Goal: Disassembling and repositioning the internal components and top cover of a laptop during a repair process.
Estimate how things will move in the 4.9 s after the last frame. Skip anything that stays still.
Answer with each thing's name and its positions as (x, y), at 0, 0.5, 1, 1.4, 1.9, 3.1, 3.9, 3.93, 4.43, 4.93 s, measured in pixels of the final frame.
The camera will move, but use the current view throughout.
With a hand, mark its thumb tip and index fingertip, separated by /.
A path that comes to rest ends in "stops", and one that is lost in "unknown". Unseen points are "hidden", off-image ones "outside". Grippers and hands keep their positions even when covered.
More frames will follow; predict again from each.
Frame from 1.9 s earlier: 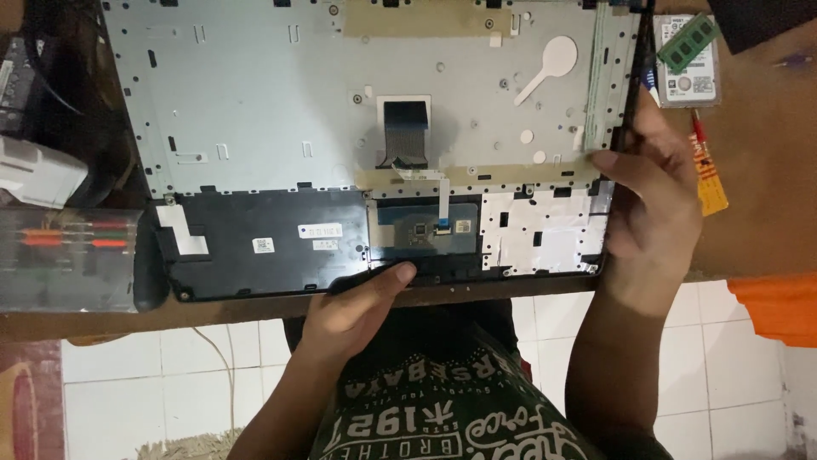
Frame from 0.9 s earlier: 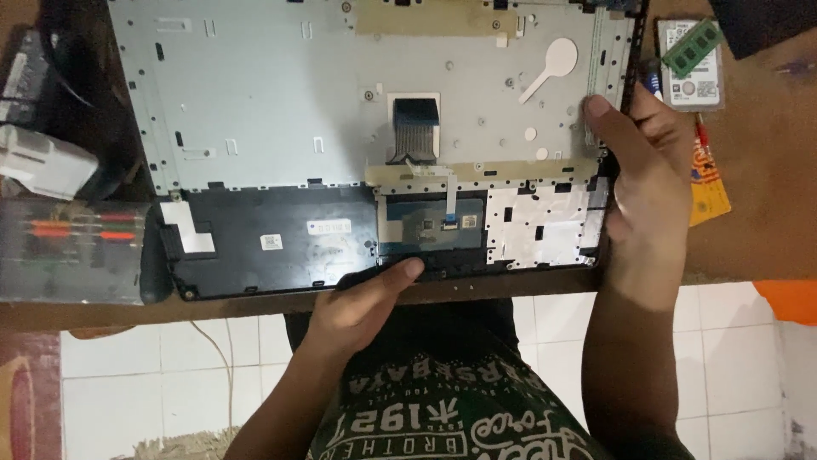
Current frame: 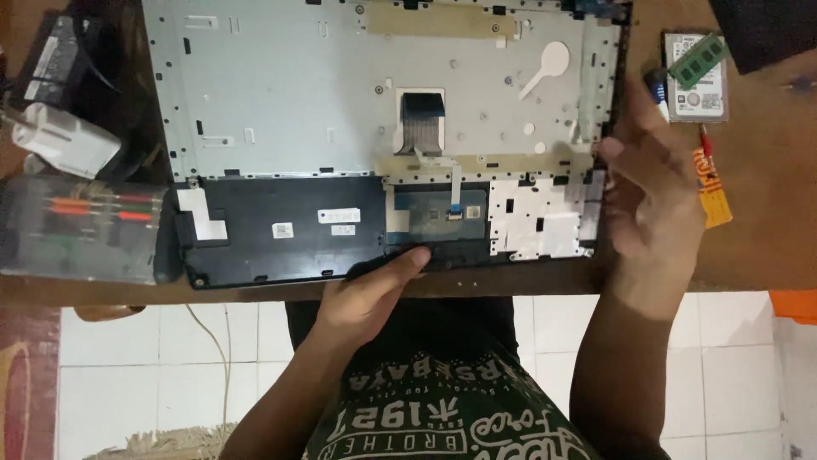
black laptop keyboard top cover: (389, 128) (400, 130) (404, 126) (401, 127) (401, 132) (404, 131) (320, 182) (305, 190) (315, 224) (354, 197)
left hand: (416, 256)/(413, 248) (434, 253)/(425, 219) (433, 251)/(411, 212) (428, 252)/(422, 198) (430, 260)/(422, 198) (434, 255)/(431, 211) (393, 339)/(400, 330) (373, 344)/(390, 345) (378, 362)/(368, 351) (406, 323)/(372, 262)
right hand: (619, 208)/(614, 129) (456, 117)/(454, 103) (449, 92)/(448, 95) (425, 164)/(421, 158) (383, 165)/(388, 167) (576, 135)/(549, 127) (740, 216)/(718, 178) (741, 227)/(719, 184) (663, 425)/(657, 333) (470, 392)/(509, 348)

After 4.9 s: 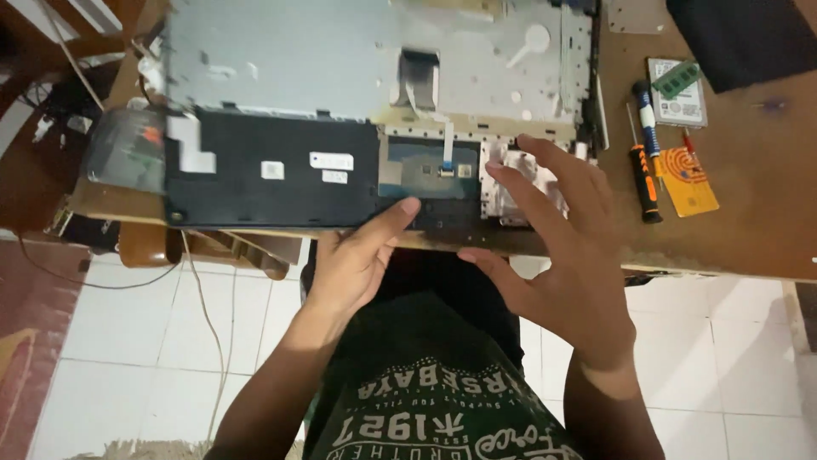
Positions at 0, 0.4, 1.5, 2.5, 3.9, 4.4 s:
black laptop keyboard top cover: (380, 89) (270, 117) hidden (464, 49) (440, 98) (442, 104)
left hand: (410, 209)/(386, 162) (346, 210)/(344, 201) (453, 34)/(477, 107) (465, 111)/(488, 97) (429, 137)/(409, 136) (438, 152)/(424, 168)
right hand: (461, 242)/(490, 170) (526, 220)/(543, 159) outside (646, 107)/(632, 68) (486, 218)/(488, 185) (536, 187)/(549, 200)

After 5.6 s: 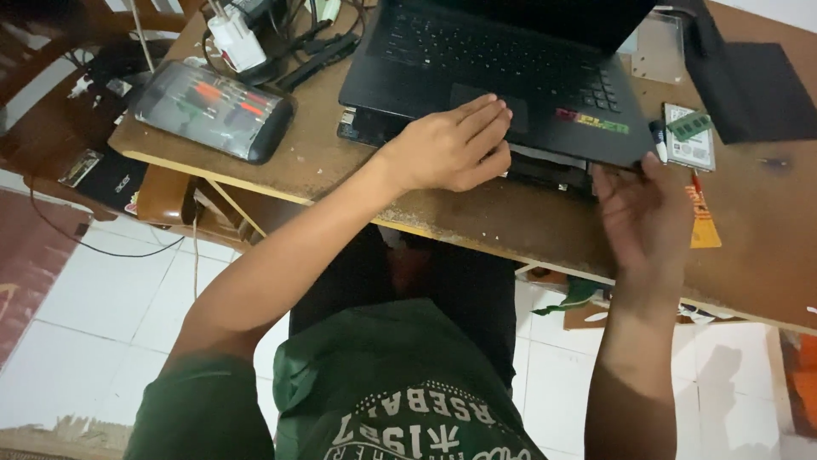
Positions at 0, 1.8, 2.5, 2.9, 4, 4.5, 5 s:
black laptop keyboard top cover: (492, 83) (532, 137) (523, 150) stops
right hand: (646, 154)/(645, 137) (686, 222)/(689, 199) (682, 235)/(671, 214) (687, 228)/(670, 210) (689, 231)/(672, 221) (693, 206)/(672, 199) (692, 220)/(677, 207)

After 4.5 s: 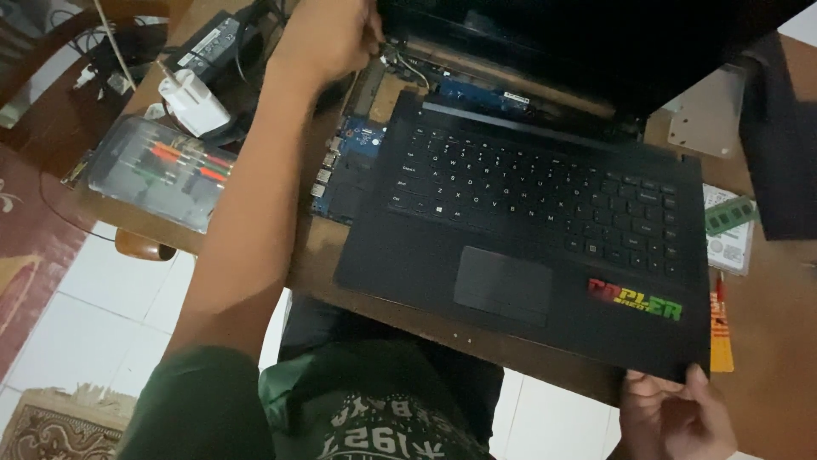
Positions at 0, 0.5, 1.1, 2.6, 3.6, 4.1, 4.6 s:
black laptop keyboard top cover: (526, 224) (530, 225) (520, 217) (495, 174) (475, 156) (475, 169) (472, 169)
left hand: (360, 44)/(372, 42) (365, 42)/(370, 37) (347, 70)/(395, 50) (306, 176)/(297, 75) (368, 238)/(346, 153) (367, 244)/(351, 163) (367, 243)/(351, 176)
right hand: (708, 367)/(692, 318) (706, 373)/(696, 326) (694, 373)/(662, 345) (655, 338)/(639, 335) (618, 284)/(597, 296) (569, 295)/(605, 289) (561, 307)/(627, 282)

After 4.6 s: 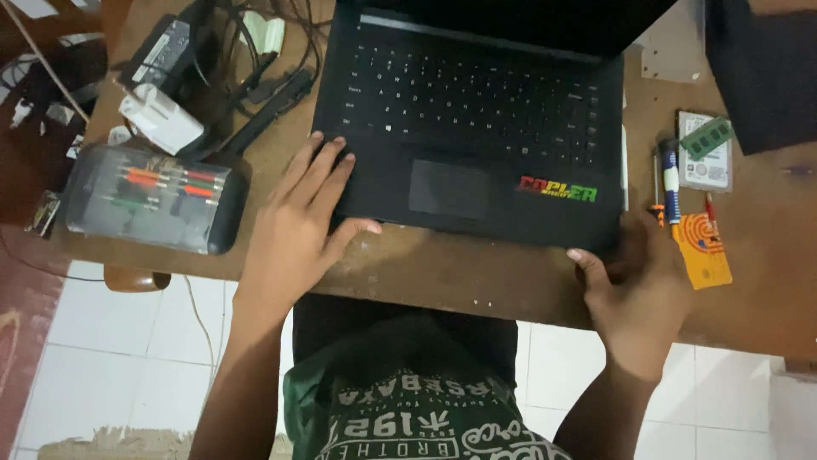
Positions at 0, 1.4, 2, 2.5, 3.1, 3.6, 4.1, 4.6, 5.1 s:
black laptop keyboard top cover: (470, 130) (494, 139) (499, 76) (489, 54) (494, 47) (492, 41) (499, 33) stops
open laptop body with screen: (485, 23) (487, 147) (487, 127) (479, 117) (487, 118) (488, 114) stops
left hand: (381, 224)/(351, 160) (399, 158)/(301, 149) (353, 113)/(258, 84) (348, 97)/(265, 60) (345, 88)/(331, 52) (343, 79)/(313, 66) (346, 80)/(386, 62) (383, 91)/(395, 68) (400, 79)/(404, 84)
right hand: (575, 250)/(634, 213) (660, 201)/(722, 196) (698, 166)/(744, 154) (714, 151)/(724, 156) (728, 154)/(702, 178) (739, 135)/(731, 155) (744, 129)/(733, 143) (744, 128)/(731, 150) (747, 130)/(738, 153)

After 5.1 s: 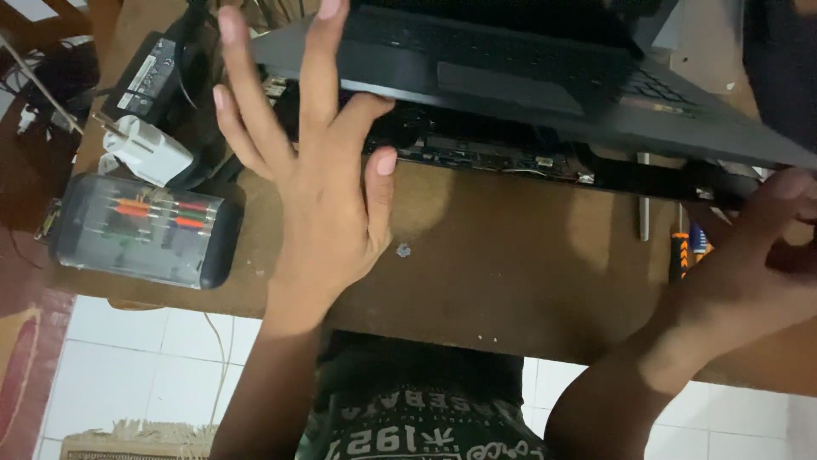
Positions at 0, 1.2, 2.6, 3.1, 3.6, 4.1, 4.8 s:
black laptop keyboard top cover: (511, 70) (505, 57) (529, 69) (534, 67) (530, 64) (523, 62) (520, 61)
left hand: (387, 150)/(399, 130) (377, 150)/(416, 102) (487, 192)/(413, 103) (477, 174)/(414, 88) (485, 168)/(419, 86) (491, 166)/(428, 88) (493, 162)/(430, 87)
right hand: (793, 178)/(780, 198) (685, 241)/(723, 161) (521, 241)/(490, 113) (523, 219)/(478, 96) (521, 222)/(477, 101) (537, 224)/(496, 104) (533, 216)/(493, 105)

